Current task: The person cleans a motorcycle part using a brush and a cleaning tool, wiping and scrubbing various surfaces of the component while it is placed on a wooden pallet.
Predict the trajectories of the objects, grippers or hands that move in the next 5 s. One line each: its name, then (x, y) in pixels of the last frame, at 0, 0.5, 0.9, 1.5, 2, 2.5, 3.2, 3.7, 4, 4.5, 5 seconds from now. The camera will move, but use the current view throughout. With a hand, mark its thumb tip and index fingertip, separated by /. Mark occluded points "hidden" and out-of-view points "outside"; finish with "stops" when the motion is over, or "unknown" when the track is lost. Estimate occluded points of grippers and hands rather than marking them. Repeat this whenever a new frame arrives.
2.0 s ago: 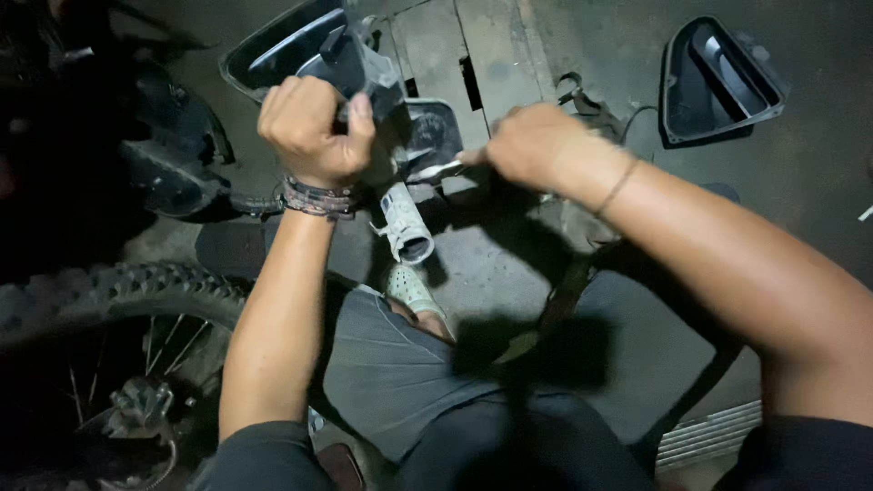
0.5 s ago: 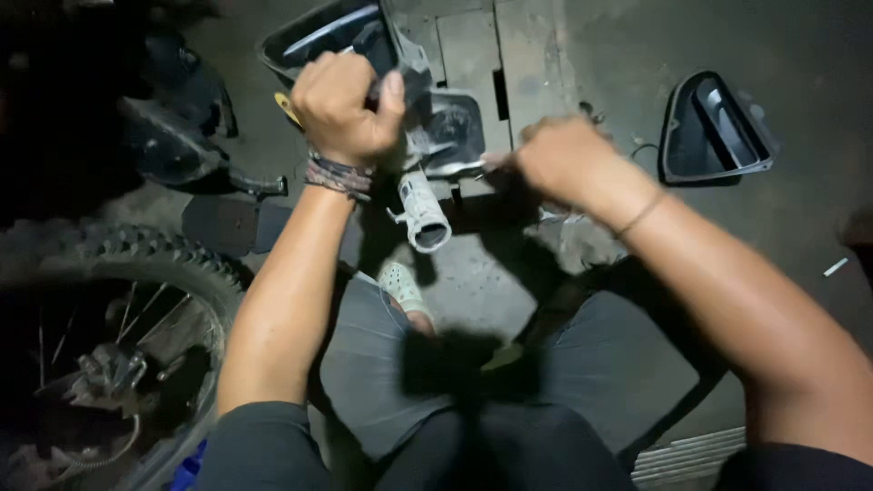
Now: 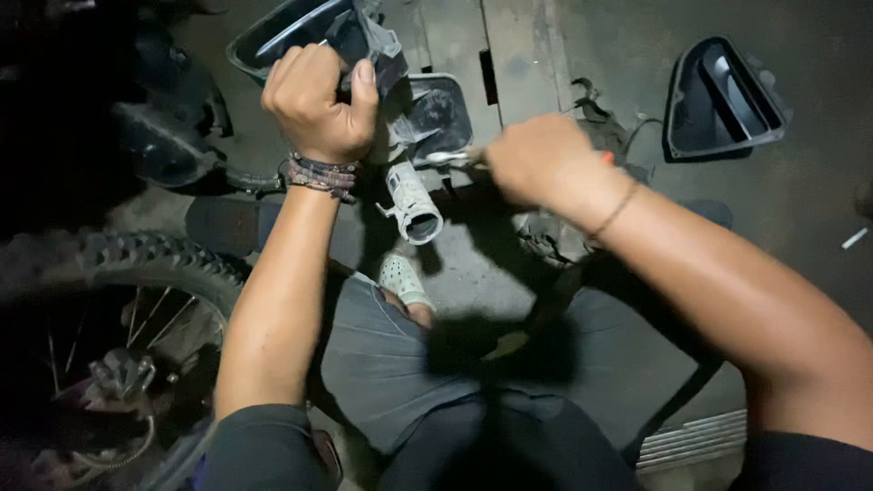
black plastic air filter box with intake tube: (390, 106) (393, 104) (390, 105) (380, 108) (386, 118) (393, 109) (400, 101) (408, 108) (410, 106) (414, 113) (416, 113)
white and purple toothbrush: (475, 158) (458, 160) (493, 146) (479, 145) (508, 118) (500, 77) (504, 87) (506, 121) (509, 119) (510, 137) (500, 145)
left hand: (362, 66)/(334, 98) (365, 71)/(337, 106) (356, 67)/(329, 106) (360, 65)/(330, 100) (358, 42)/(337, 80) (364, 13)/(341, 56) (382, 11)/(350, 54) (386, 25)/(354, 68) (391, 32)/(357, 77) (404, 66)/(362, 105) (409, 73)/(365, 108)
right hand: (507, 164)/(522, 177) (483, 162)/(490, 172) (520, 149)/(549, 164) (513, 147)/(501, 138) (555, 110)/(511, 118) (555, 92)/(501, 72) (536, 107)/(507, 85) (530, 127)/(517, 121) (546, 133)/(506, 121) (544, 140)/(570, 165) (536, 152)/(560, 163)

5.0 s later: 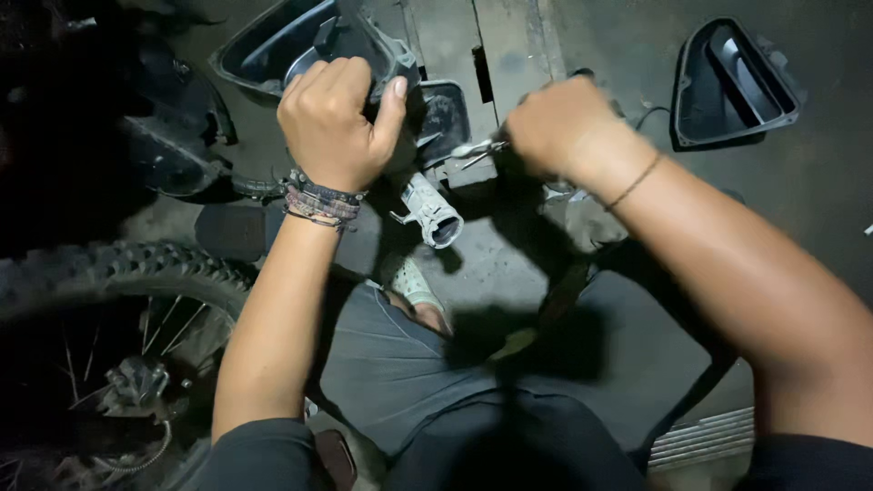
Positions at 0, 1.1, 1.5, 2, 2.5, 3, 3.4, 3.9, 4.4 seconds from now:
black plastic air filter box with intake tube: (406, 116) (363, 121) (354, 115) (337, 108) (348, 108) (347, 128) (341, 123) stops
white and purple toothbrush: (496, 143) (439, 168) (440, 170) (465, 165) (438, 166) (466, 163) (463, 159) (445, 161) (437, 169)
left hand: (397, 76)/(354, 114) (323, 112)/(301, 144) (338, 106)/(318, 123) (349, 109)/(324, 131) (372, 119)/(341, 136) (342, 113)/(319, 134) (319, 113)/(307, 131) (322, 113)/(307, 129) (288, 97)/(281, 133)
right hand: (534, 148)/(559, 159) (457, 170)/(452, 175) (468, 174)/(480, 181) (489, 187)/(492, 177) (466, 177)/(479, 177) (503, 171)/(516, 178) (501, 164)/(514, 173) (480, 168)/(491, 179) (472, 176)/(435, 166)

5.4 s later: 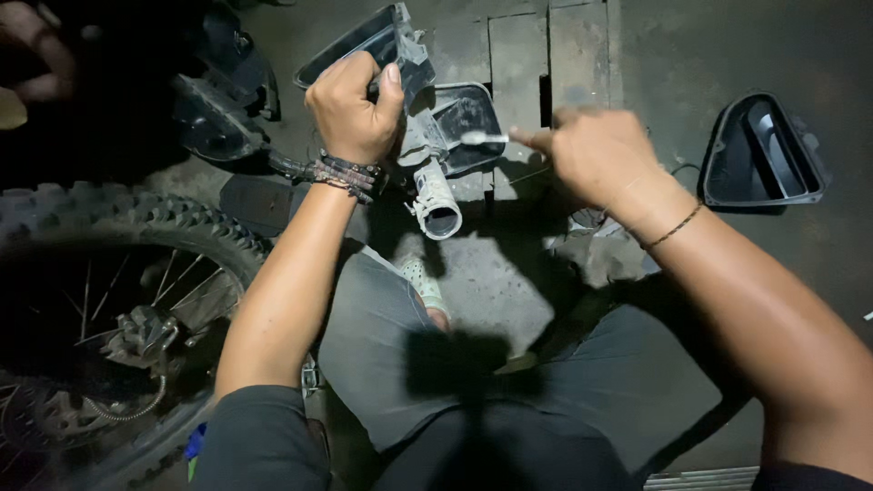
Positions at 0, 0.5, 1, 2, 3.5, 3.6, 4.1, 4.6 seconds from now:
black plastic air filter box with intake tube: (416, 116) (424, 119) (451, 146) (425, 170) stops
white and purple toothbrush: (513, 138) (538, 108) (536, 144) (493, 175) (493, 189) (482, 173) (488, 182) (480, 177)
left hand: (390, 67)/(365, 100) (399, 47)/(369, 90) (431, 55)/(402, 89) (402, 67)/(389, 100) (404, 65)/(391, 96) (405, 65)/(390, 92) (402, 72)/(393, 92) (406, 69)/(398, 90)
right hand: (552, 155)/(514, 133) (597, 145)/(541, 105) (589, 176)/(532, 141) (523, 197)/(497, 175) (520, 212)/(490, 184) (504, 211)/(478, 169) (511, 204)/(495, 193) (500, 197)/(483, 180)

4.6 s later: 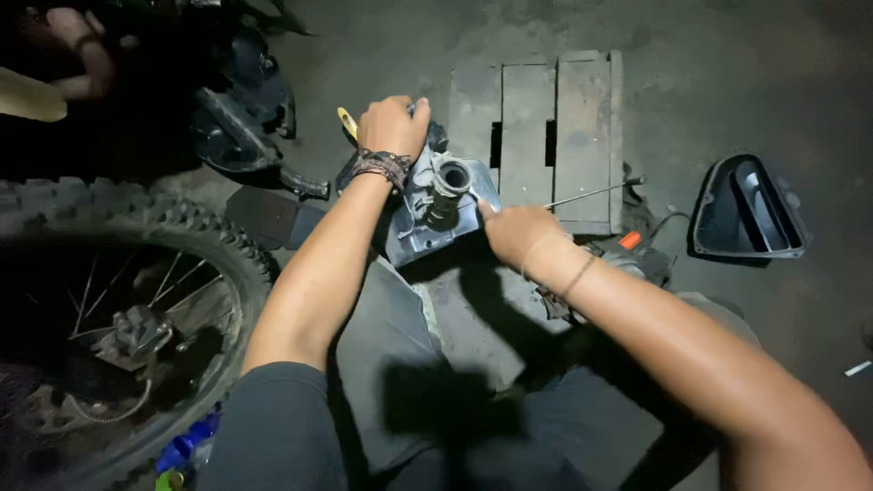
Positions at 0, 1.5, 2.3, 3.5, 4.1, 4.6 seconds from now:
white and purple toothbrush: (484, 206) (478, 192) (485, 209) (499, 194) (496, 191) (497, 186)
left hand: (424, 102)/(413, 119) (423, 103)/(411, 120) (422, 107)/(410, 125) (422, 99)/(401, 131) stops
right hand: (502, 225)/(487, 209) (496, 215)/(480, 198) (502, 231)/(489, 211) (522, 232)/(505, 213) (519, 219)/(496, 198) (522, 212)/(499, 194)

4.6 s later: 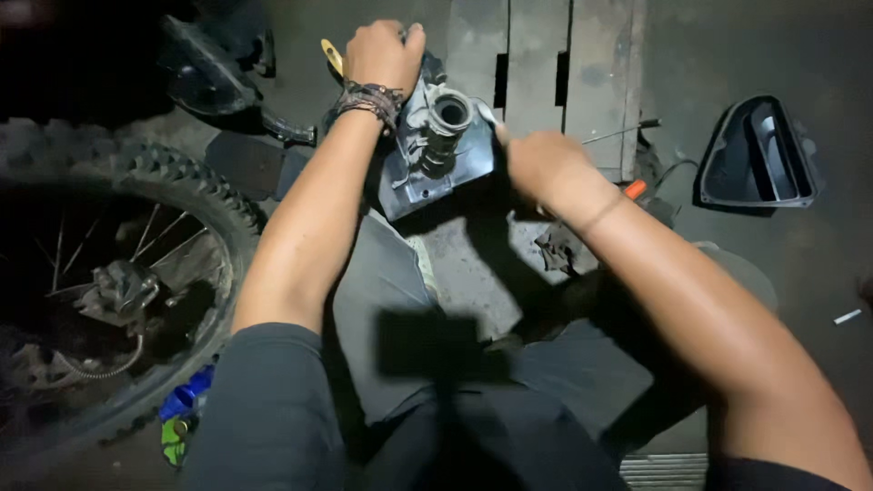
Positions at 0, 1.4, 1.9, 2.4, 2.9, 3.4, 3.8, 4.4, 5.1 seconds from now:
white and purple toothbrush: (499, 127) (494, 135) (485, 129) (489, 142) (483, 121) (489, 131) (486, 128) (482, 146) (476, 148)
right hand: (527, 156)/(502, 137) (525, 172)/(489, 140) (520, 161)/(482, 128) (520, 189)/(491, 165) (524, 158)/(477, 119) (529, 172)/(483, 133) (520, 170)/(491, 142) (515, 188)/(494, 165) (507, 182)/(500, 181)

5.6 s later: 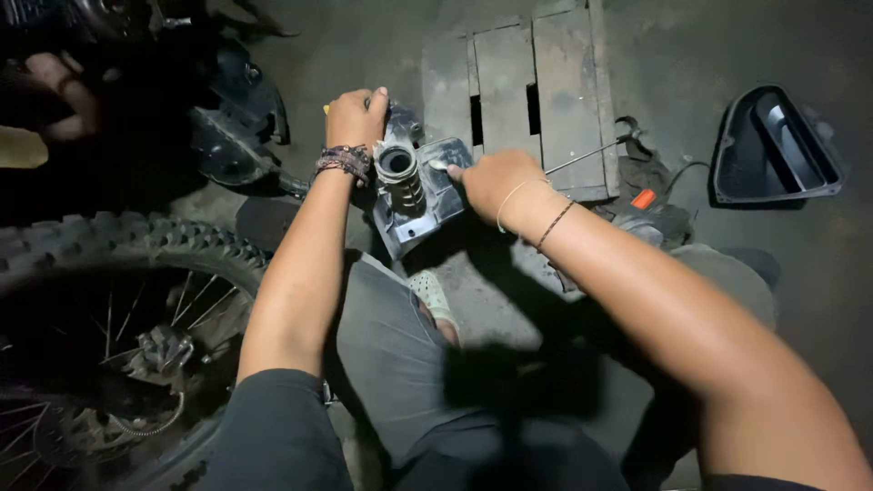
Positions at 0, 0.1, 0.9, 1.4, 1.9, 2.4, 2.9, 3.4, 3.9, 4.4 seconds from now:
white and purple toothbrush: (453, 169) (460, 168) (470, 159) (459, 157) (461, 152) (447, 156) (447, 157) (465, 151) (450, 157) (472, 136)
right hand: (490, 179)/(444, 167) (491, 178)/(453, 168) (512, 180)/(497, 164) (475, 162)/(498, 172) (475, 147)/(502, 151) (455, 156)/(475, 154) (461, 155)/(485, 151) (504, 136)/(511, 147) (474, 149)/(488, 159) (475, 167)/(468, 158)

